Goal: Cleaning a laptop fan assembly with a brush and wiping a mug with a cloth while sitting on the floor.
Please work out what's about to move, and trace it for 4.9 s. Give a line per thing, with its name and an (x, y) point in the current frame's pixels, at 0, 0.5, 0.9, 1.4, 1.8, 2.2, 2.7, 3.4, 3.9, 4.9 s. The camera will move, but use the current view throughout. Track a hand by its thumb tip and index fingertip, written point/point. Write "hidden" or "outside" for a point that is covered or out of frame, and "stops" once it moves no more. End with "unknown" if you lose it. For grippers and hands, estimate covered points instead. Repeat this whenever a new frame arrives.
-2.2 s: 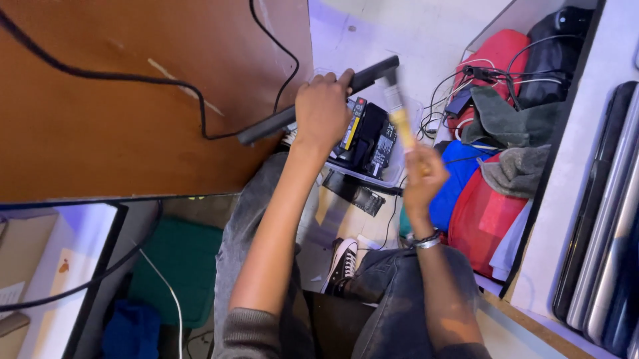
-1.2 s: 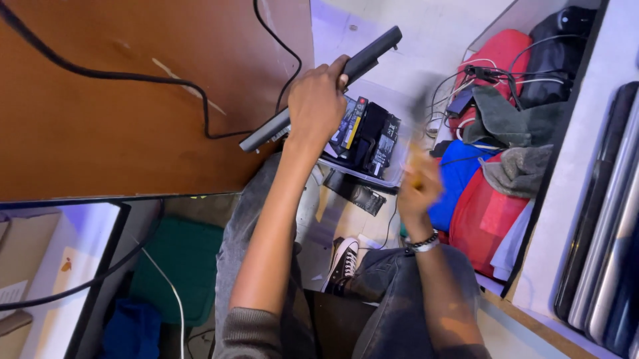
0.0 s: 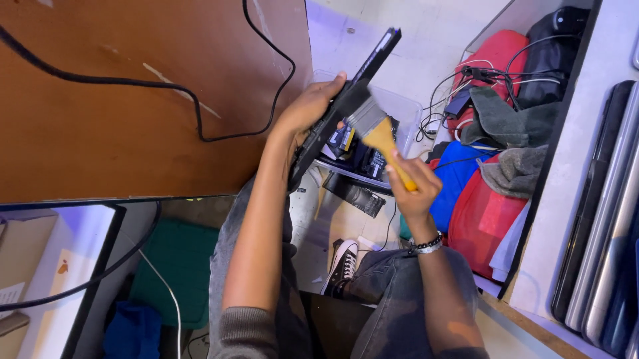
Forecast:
long black laptop battery: (339, 108) (325, 106) (327, 102) (327, 104) (313, 97) (312, 94) (327, 114) (332, 210) (334, 205) (338, 261)
yellow-handled paintbrush: (379, 136) (349, 153) (337, 170) (347, 160) (351, 163) (339, 182) (411, 117) (388, 202) (319, 341) (362, 303)
left hand: (339, 76)/(347, 93) (331, 75)/(337, 93) (330, 75)/(339, 103) (332, 74)/(341, 103) (309, 59)/(329, 79) (305, 54)/(326, 70) (324, 61)/(349, 89) (317, 172)/(337, 160) (319, 180)/(336, 181) (360, 233)/(354, 232)
right hand: (385, 165)/(393, 154) (370, 175)/(368, 174) (367, 185)/(358, 177) (373, 178)/(366, 171) (377, 182)/(368, 174) (370, 198)/(361, 190) (417, 144)/(421, 130) (389, 247)/(410, 230) outside (357, 328)/(366, 312)

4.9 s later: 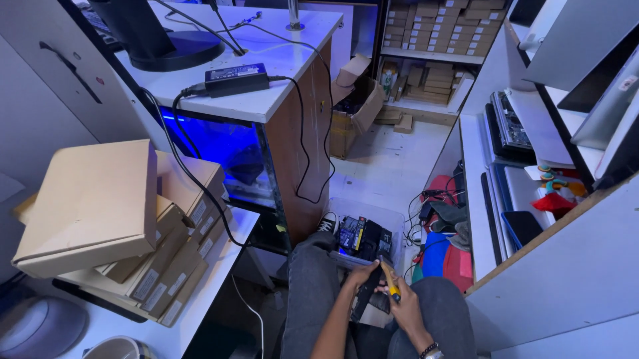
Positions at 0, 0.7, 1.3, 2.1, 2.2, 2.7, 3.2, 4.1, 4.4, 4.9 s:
long black laptop battery: (366, 289) (372, 277) (373, 271) (388, 280) (386, 278) (381, 250) (382, 221) (372, 206) (376, 205) (387, 207)
yellow-handled paintbrush: (389, 277) (394, 278) (383, 271) (388, 256) (395, 258) (453, 207) (571, 172) hidden hidden hidden
gray cleaning cloth: (460, 236) (460, 236) (460, 236) (460, 236) (460, 236) (460, 236) (460, 236) (475, 227) (475, 227) (453, 230)
left hand: (378, 262)/(373, 270) (374, 256)/(378, 262) (370, 254)/(364, 260) (397, 255)/(399, 270) (395, 255)/(398, 269) (378, 223)/(398, 242) (374, 200)/(380, 202) (362, 187)/(373, 192) (369, 187)/(383, 192) (384, 189)/(390, 194)
right hand: (389, 296)/(393, 282) (402, 274)/(407, 281) (381, 267)/(387, 274) (403, 264)/(403, 267) (408, 267)/(408, 267) (465, 235)/(458, 226) (573, 187)/(565, 182) (470, 228)/(484, 224) (484, 224)/(492, 225) (461, 217)/(462, 221)

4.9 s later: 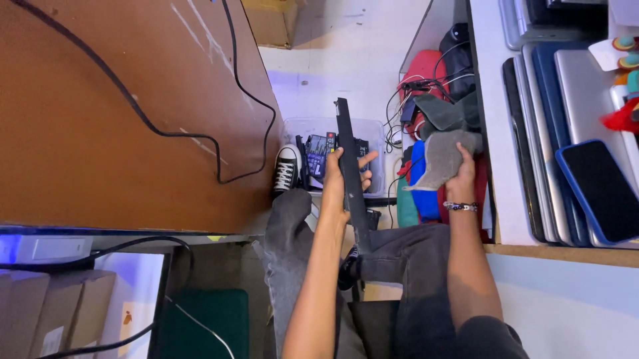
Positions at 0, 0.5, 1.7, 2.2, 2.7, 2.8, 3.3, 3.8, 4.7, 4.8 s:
long black laptop battery: (351, 176) (383, 171) (380, 165) (385, 213) (369, 279) (369, 289) (357, 315) stops
gray cleaning cloth: (445, 158) (424, 182) (378, 231) (445, 198) (426, 241) (419, 251) (403, 255) (402, 252) (408, 258) (409, 260)
left hand: (341, 149)/(353, 152) (374, 146)/(380, 153) (372, 150)/(375, 155) (392, 214)/(379, 206) (380, 274)/(357, 260) (379, 287)/(358, 272) (329, 351)/(311, 352) outside outside outside
right hand: (456, 141)/(456, 142) (436, 165)/(429, 142) (361, 244)/(386, 242) (437, 153)/(437, 148) (412, 179)/(414, 173) (406, 186)/(408, 178) (382, 200)/(383, 191) (380, 205)/(382, 194) (383, 208)/(392, 196) (384, 209)/(394, 196)

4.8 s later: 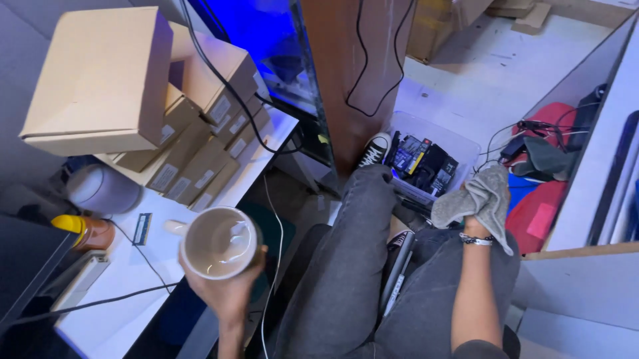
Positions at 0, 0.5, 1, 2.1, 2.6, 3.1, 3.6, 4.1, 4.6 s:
gray cleaning cloth: (479, 201) (470, 189) (437, 184) (413, 180) stops
blue and yellow striped mug: (222, 245) (415, 208) (409, 149) (387, 138) stops
left hand: (263, 250)/(193, 231) (426, 241)/(391, 183) (415, 174)/(391, 136) (393, 155)/(373, 126) (394, 155)/(376, 127) (392, 151)/(377, 126) (394, 149)/(378, 127) (395, 148)/(382, 128) (394, 147)/(385, 129)
right hand: (467, 175)/(478, 171) (466, 185)/(480, 181) (440, 179)/(449, 165) (413, 183)/(415, 160) (410, 187)/(411, 163) (411, 185)/(412, 162) stops

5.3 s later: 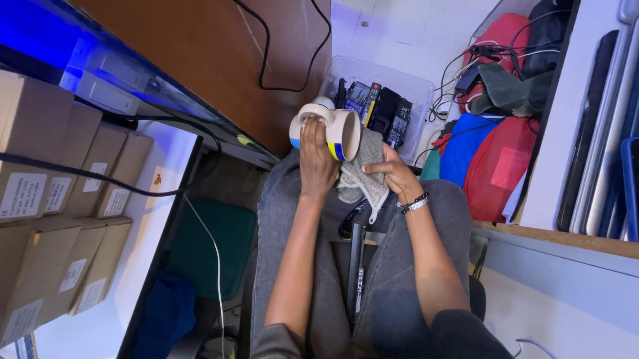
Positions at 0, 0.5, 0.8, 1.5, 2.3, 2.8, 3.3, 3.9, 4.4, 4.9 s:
left hand: (337, 139)/(322, 120) (336, 138)/(322, 121) (336, 138)/(322, 121) (337, 139)/(324, 121) (337, 140)/(317, 120) (338, 141)/(313, 120) (339, 142)/(312, 120) (335, 139)/(321, 122) (327, 141)/(324, 120) (341, 143)/(307, 118)
right hand: (362, 172)/(363, 143) (362, 172)/(364, 143) (362, 172)/(364, 142) (362, 171)/(365, 141) (363, 170)/(366, 141) (367, 167)/(370, 140) (378, 157)/(381, 140) stops

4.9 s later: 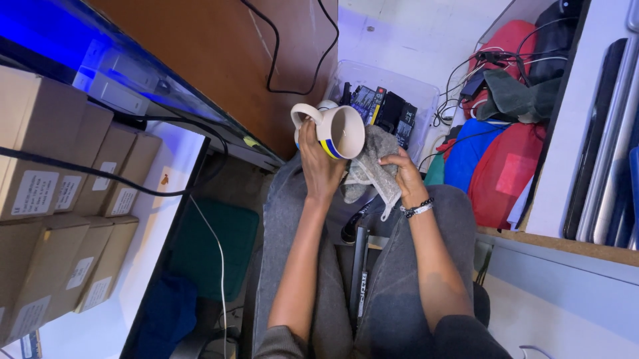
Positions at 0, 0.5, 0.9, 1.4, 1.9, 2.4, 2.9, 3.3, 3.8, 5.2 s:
gray cleaning cloth: (373, 166) (377, 159) (382, 153) (377, 160) (380, 162) (373, 161) (374, 164) (374, 165) (382, 158) (384, 154)
blue and yellow striped mug: (333, 133) (329, 130) (292, 188) outside outside outside outside stops
left hand: (346, 146)/(314, 121) (348, 151)/(303, 122) (318, 226)/(250, 177) outside outside (47, 355)/outside outside (244, 294)/(237, 262) (258, 288)/(244, 261) (244, 281)/(246, 255)
right hand: (378, 163)/(382, 144) (392, 156)/(397, 141) (397, 145)/(399, 134) (397, 153)/(395, 146) (398, 155)/(396, 147) (386, 166)/(391, 147) (383, 167)/(386, 142) (375, 165)/(384, 139) (383, 159)/(397, 135) (387, 142)/(396, 129)

